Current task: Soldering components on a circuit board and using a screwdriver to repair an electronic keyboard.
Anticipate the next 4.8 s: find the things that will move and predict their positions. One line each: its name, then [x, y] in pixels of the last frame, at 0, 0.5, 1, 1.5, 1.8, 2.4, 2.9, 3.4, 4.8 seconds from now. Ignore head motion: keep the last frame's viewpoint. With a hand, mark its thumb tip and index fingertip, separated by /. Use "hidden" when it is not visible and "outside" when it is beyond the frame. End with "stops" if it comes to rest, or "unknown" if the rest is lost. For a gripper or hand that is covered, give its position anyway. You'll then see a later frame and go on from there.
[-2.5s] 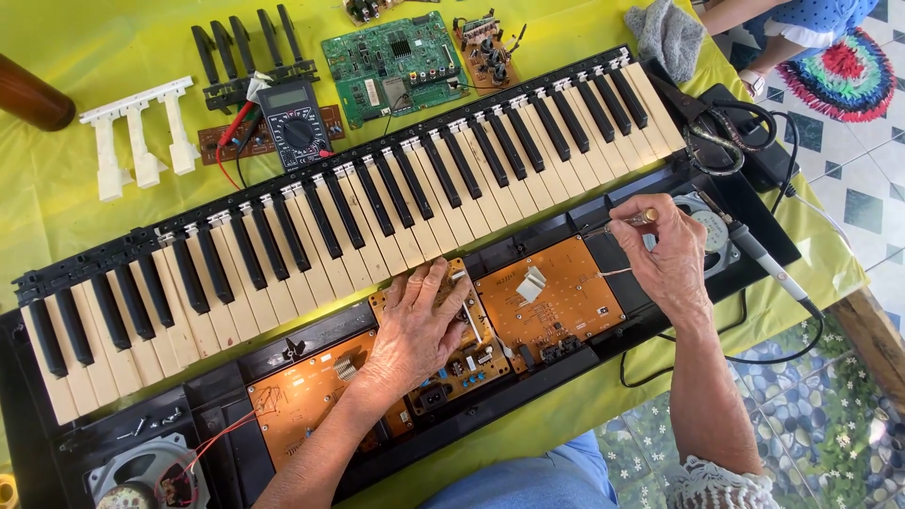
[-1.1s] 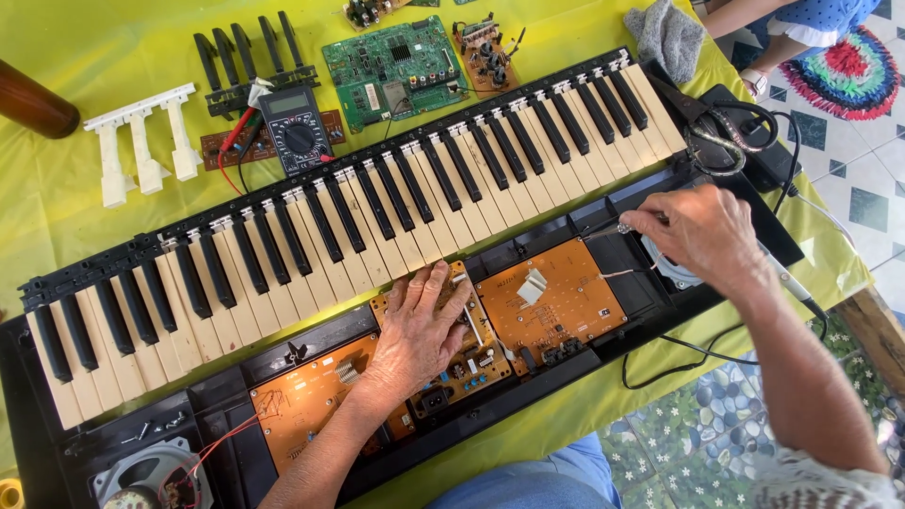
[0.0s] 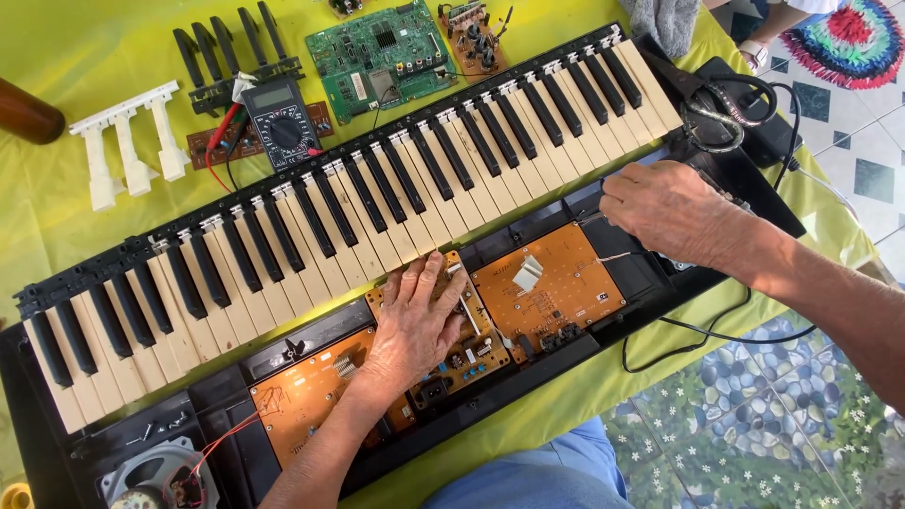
small clear-handled screwdriver: [611, 211] [609, 213] [603, 215] [607, 213] [605, 211] [606, 214] [598, 212] [590, 211] [587, 211]
left hand: [461, 318]/[463, 269] [460, 319]/[464, 273] [460, 320]/[464, 276] [460, 322]/[462, 278] [491, 314]/[487, 275] [573, 273]/[564, 238] [572, 279]/[563, 238] [556, 285]/[551, 242] [548, 264]/[543, 252]
right hand: [631, 201]/[629, 218] [601, 219]/[632, 209] [609, 217]/[626, 220] [611, 216]/[633, 206] [602, 206]/[633, 207] [624, 211]/[630, 220] [604, 207]/[612, 199] [598, 196]/[602, 200] [592, 193]/[587, 192]

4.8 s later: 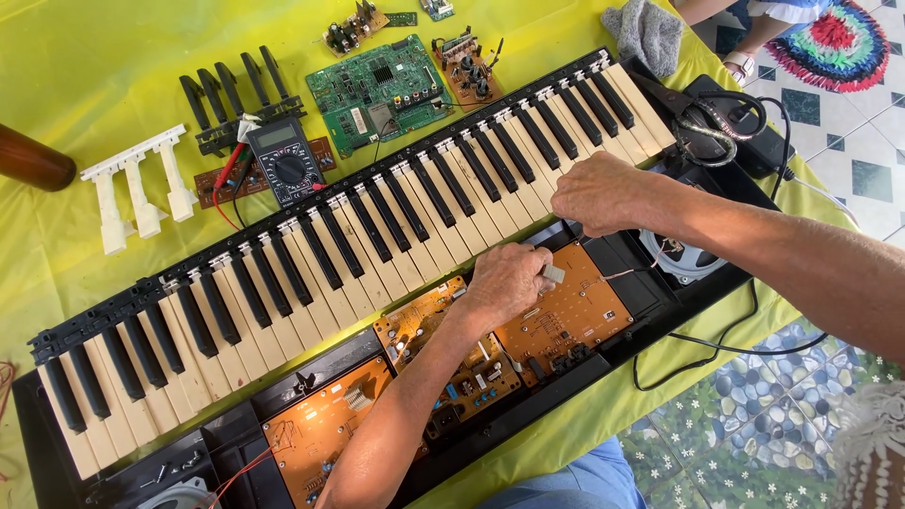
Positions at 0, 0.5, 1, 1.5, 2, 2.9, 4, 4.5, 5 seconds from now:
small clear-handled screwdriver: [587, 233] [595, 232] [604, 231] [602, 240] [600, 235] [614, 241] [561, 323] [563, 323] [542, 328]
left hand: [551, 287]/[547, 276] [551, 312]/[540, 286] [552, 316]/[540, 288] [541, 317]/[537, 292] [542, 320]/[541, 291] [532, 337]/[528, 286] [507, 392]/[513, 365] [510, 385]/[514, 365] [512, 381]/[516, 363]
right hand: [591, 215]/[586, 215] [604, 215]/[603, 218] [614, 238]/[613, 234] [632, 256]/[618, 247] [605, 234]/[629, 240] [619, 243]/[633, 258] [570, 325]/[571, 321] [567, 325]/[572, 323] [566, 333]/[571, 331]

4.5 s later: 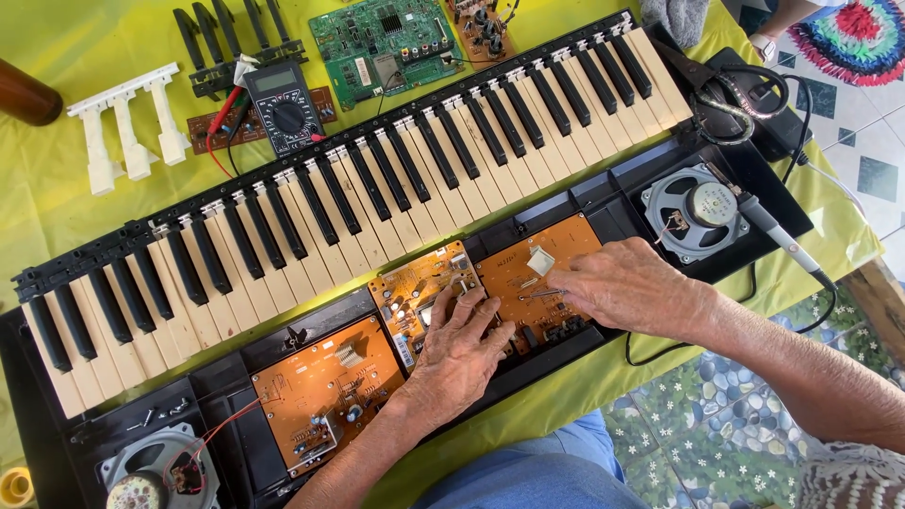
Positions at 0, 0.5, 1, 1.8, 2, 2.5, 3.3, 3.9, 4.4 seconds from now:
small clear-handled screwdriver: [560, 291] [537, 297] [570, 297] [566, 286] [469, 271] [315, 328] [348, 259] [385, 241] [346, 256]
left hand: [502, 351]/[507, 331] [504, 347]/[508, 330] [510, 330]/[507, 327] [491, 330]/[494, 313] [381, 320]/[376, 296] [275, 346]/[270, 334] [280, 288]/[282, 279] [309, 296]/[312, 288] [285, 304]/[293, 300]
right hand: [564, 294]/[569, 292] [561, 304]/[566, 301] [576, 297]/[588, 300] [579, 295]/[562, 274] [510, 278]/[493, 245] [321, 353]/[302, 337] [355, 259]/[363, 247] [388, 237]/[398, 227] [357, 275]/[356, 266]

